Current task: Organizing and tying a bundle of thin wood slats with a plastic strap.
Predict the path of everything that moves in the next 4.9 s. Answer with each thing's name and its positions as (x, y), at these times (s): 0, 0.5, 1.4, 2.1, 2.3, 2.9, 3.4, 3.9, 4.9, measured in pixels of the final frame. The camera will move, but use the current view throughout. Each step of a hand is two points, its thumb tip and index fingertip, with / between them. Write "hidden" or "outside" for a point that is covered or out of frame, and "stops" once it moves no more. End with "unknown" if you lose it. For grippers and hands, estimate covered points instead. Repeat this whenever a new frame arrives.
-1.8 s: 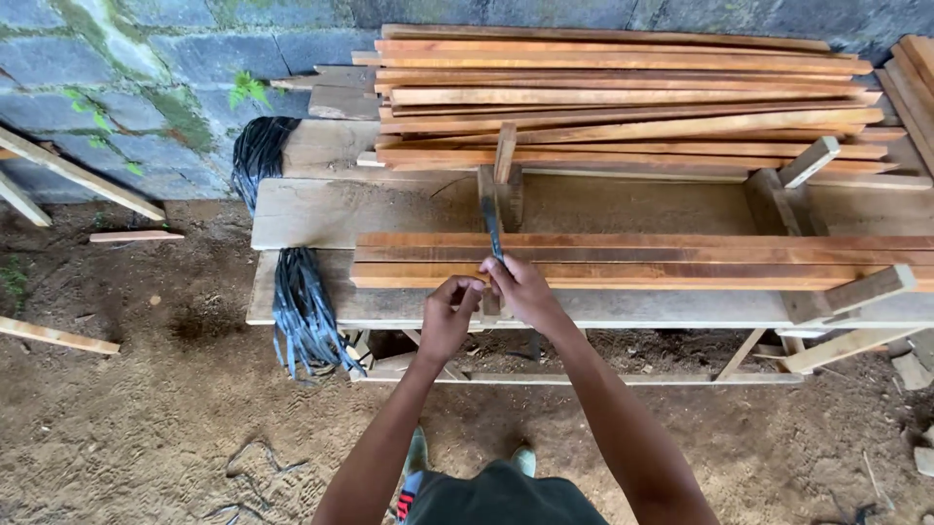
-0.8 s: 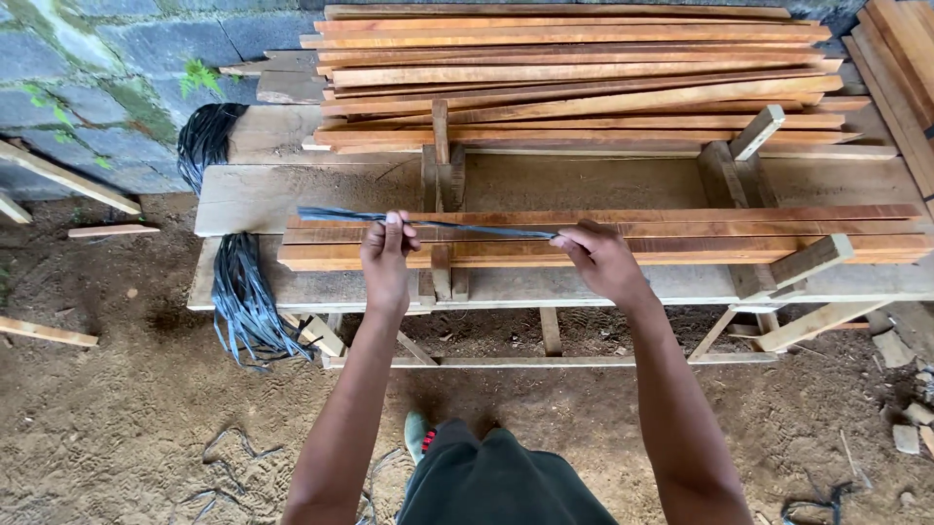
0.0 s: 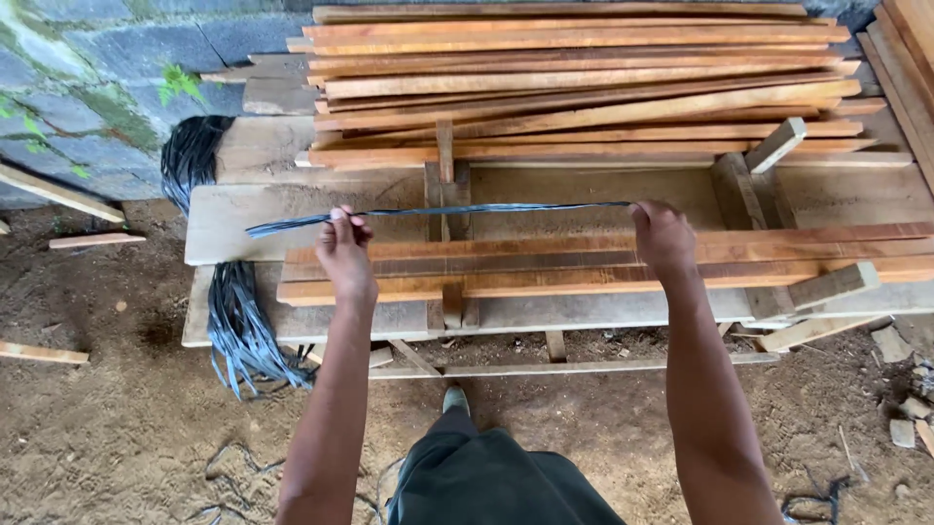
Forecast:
dark blue-black plastic strap: (489, 207) (490, 192) (591, 194) (587, 218) (579, 210) (582, 224) (574, 271) (522, 258) (514, 279)
left hand: (332, 211)/(349, 210) (473, 178)/(485, 187) (502, 241)/(490, 225) (547, 318)/(551, 303) (528, 317)/(526, 292) (518, 320)/(506, 315) (518, 327)/(512, 311) (505, 312)/(507, 318) (517, 339)/(518, 343)
right hand: (631, 210)/(631, 212) (512, 219)/(518, 177) (587, 194)/(583, 189) (549, 229)/(548, 231) (524, 247)/(521, 246) (531, 248)/(529, 248) (537, 267)/(536, 260) (522, 290)/(524, 265) (523, 312)/(515, 292)

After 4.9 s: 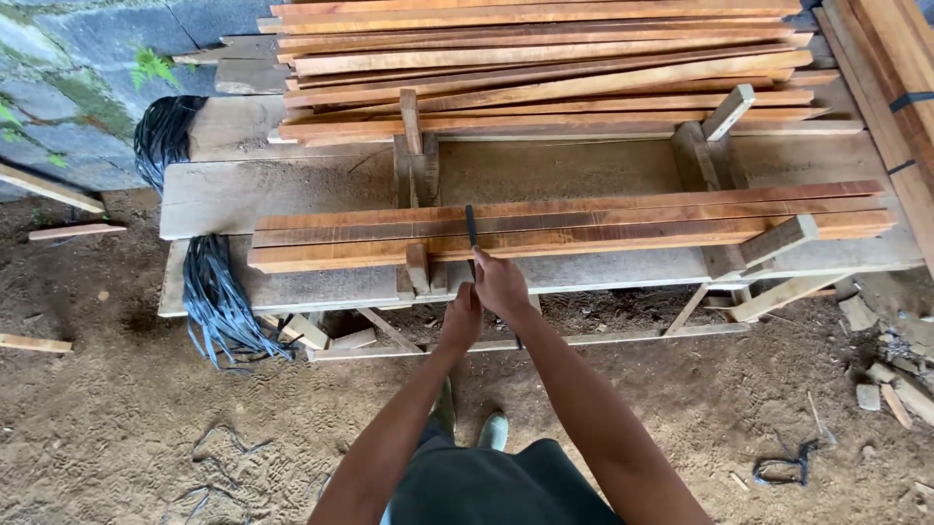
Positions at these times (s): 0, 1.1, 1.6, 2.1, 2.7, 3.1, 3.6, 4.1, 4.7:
dark blue-black plastic strap: (473, 236) (472, 225) (457, 213) (460, 202) (465, 200) (463, 198) (466, 200) (466, 206) (463, 218)
left hand: (478, 295)/(480, 300) (462, 200)/(474, 213) (436, 161)/(450, 150) (453, 169)/(458, 146) (461, 174)/(460, 169) (463, 169)/(460, 165) (469, 166)/(466, 163) (472, 169)/(473, 166) (469, 190)/(476, 202)
right hand: (480, 265)/(473, 248) (482, 224)/(463, 233) (479, 185)/(468, 182) (478, 185)/(471, 177) (472, 164)/(468, 175) (471, 164)/(472, 168) (476, 168)/(481, 165) (474, 171)/(475, 174) (489, 189)/(494, 197)

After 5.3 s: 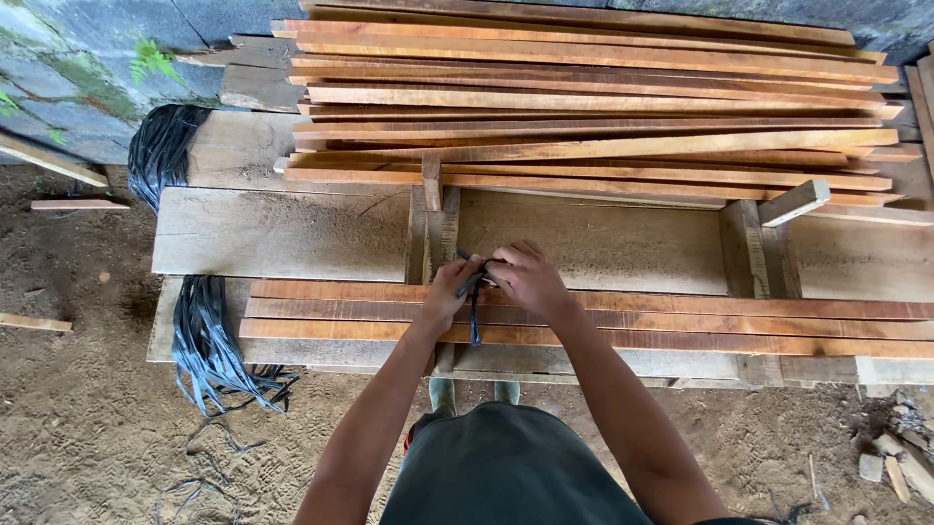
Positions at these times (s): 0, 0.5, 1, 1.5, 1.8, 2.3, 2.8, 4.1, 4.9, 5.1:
dark blue-black plastic strap: (474, 303) (478, 297) (479, 285) (486, 285) (483, 292) (478, 292) (478, 288) (474, 298) (486, 305) (483, 308)
left hand: (481, 254)/(486, 273) (484, 256)/(494, 266) (478, 258)/(475, 254) (482, 264)/(480, 266) (479, 262)/(475, 264) (467, 235)/(468, 237) (463, 233)/(475, 239) (456, 267)/(468, 274) (480, 258)/(494, 271) (472, 263)/(485, 279)
right hand: (493, 269)/(493, 270) (492, 278)/(491, 280) (477, 250)/(480, 250) (489, 247)/(494, 249) (493, 239)/(491, 246) (484, 268)/(487, 269) (484, 253)/(488, 264) (483, 248)/(475, 251) (513, 229)/(508, 246) (497, 233)/(503, 248)

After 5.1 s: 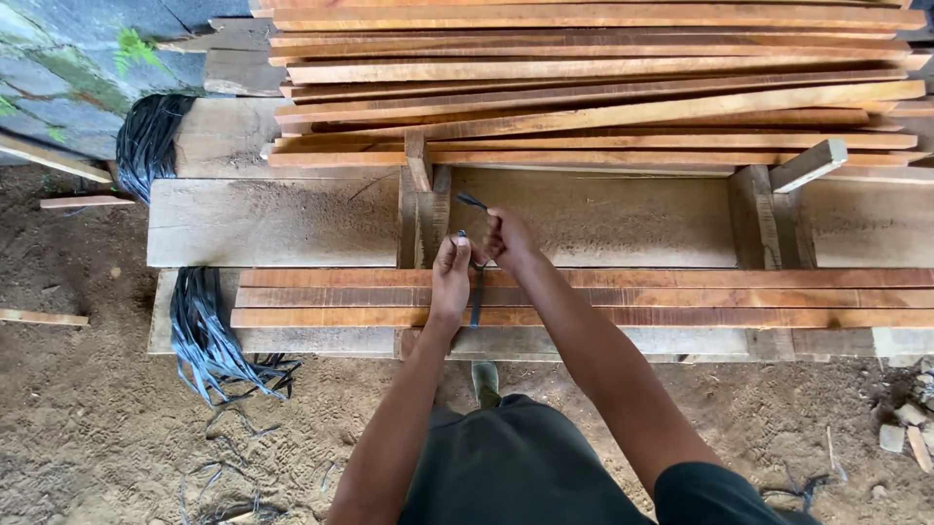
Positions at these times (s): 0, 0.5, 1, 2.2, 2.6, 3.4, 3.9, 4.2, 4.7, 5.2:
left hand: (462, 237)/(477, 254) (461, 269)/(465, 291) (464, 273)/(472, 290) (460, 278)/(467, 295) (462, 275)/(472, 290) (464, 277)/(475, 295) (470, 289)/(478, 276) (466, 284)/(469, 263) (460, 274)/(468, 289) (461, 269)/(473, 286)
right hand: (490, 207)/(497, 223) (480, 202)/(480, 209) (474, 208)/(469, 223) (478, 208)/(472, 227) (466, 209)/(471, 219) (480, 207)/(476, 219) (471, 210)/(467, 231) (470, 204)/(468, 223) (483, 206)/(477, 219) (474, 208)/(469, 224)

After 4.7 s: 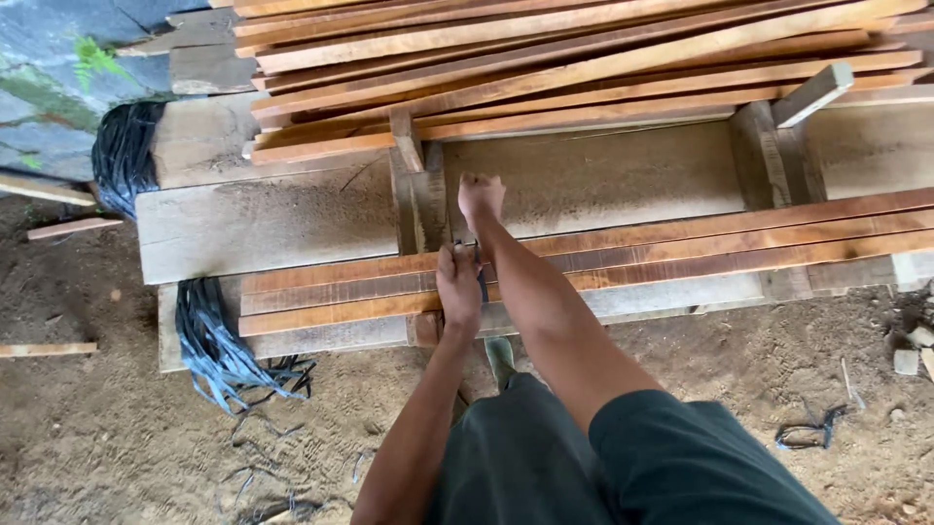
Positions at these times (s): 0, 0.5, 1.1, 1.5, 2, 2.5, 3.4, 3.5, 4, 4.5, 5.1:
dark blue-black plastic strap: (482, 274) (482, 265) (484, 271) (487, 270) (487, 255) (485, 241) (481, 270) (475, 266) (473, 272) (478, 242) (486, 247)
left hand: (457, 248)/(467, 262) (458, 243)/(471, 258) (458, 224)/(473, 236) (462, 245)/(474, 260) (463, 234)/(479, 245) (470, 232)/(482, 242) (451, 203)/(462, 210) (451, 203)/(461, 210) (471, 219)/(453, 212) (475, 234)/(480, 241) (479, 221)/(483, 242)
right hand: (472, 180)/(469, 194) (464, 183)/(461, 201) (475, 189)/(472, 202) (471, 185)/(466, 201) (463, 181)/(460, 201) (481, 176)/(481, 193) (491, 270)/(478, 251) (492, 272)/(478, 250) (491, 274)/(480, 247) (486, 265)/(479, 242) (507, 251)/(501, 258)

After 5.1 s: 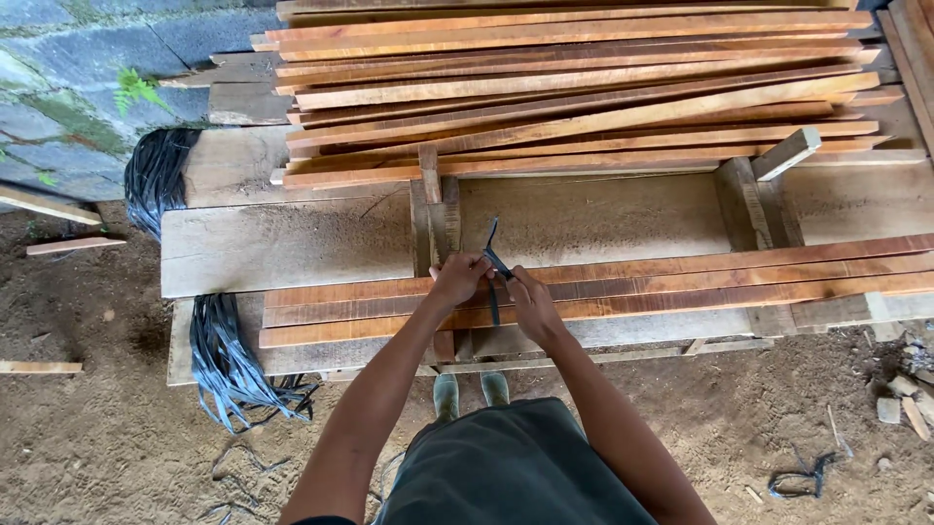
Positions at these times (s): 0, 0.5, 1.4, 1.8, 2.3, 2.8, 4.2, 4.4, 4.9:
left hand: (486, 256)/(490, 276) (490, 269)/(488, 252) (484, 267)/(481, 268) (481, 269)/(480, 268) (480, 271)/(471, 252) (485, 270)/(468, 260) (475, 267)/(471, 266) (476, 267)/(471, 265) (489, 281)/(473, 268)
right hand: (514, 285)/(507, 292) (501, 248)/(502, 275) (490, 263)/(491, 255) (489, 270)/(483, 263) (486, 268)/(482, 260) (485, 269)/(482, 262) (487, 280)/(488, 275) (475, 274)/(486, 274) (483, 266)/(488, 272)

